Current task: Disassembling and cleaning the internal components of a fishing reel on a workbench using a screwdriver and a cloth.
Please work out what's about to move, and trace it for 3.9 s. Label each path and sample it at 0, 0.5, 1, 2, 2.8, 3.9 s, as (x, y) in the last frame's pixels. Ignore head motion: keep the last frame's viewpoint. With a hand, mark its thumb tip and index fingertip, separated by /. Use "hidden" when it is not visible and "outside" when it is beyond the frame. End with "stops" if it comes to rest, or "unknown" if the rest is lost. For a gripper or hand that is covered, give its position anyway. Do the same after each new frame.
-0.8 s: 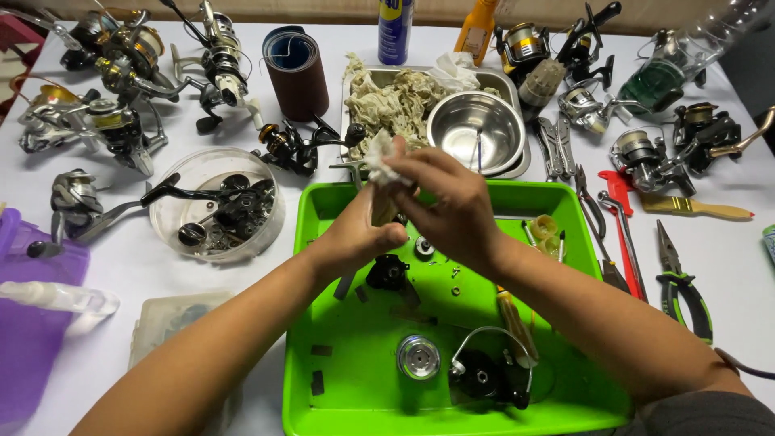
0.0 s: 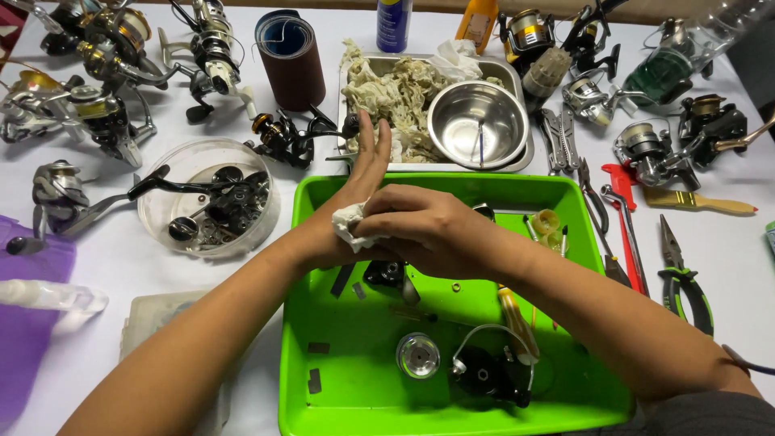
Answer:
crumpled white cloth: (350, 225) (380, 169) (443, 95) (433, 31) (397, 42) hidden
left hand: (406, 243)/(391, 123) (430, 250)/(382, 124) (394, 165)/(360, 95) (276, 13)/outside (213, 94)/(239, 155) (405, 83)/(418, 33)
right hand: (369, 232)/(354, 238) (393, 188)/(387, 174) (438, 128)/(440, 114) (438, 60)/(432, 40) (399, 60)/(400, 54) (392, 69)/outside

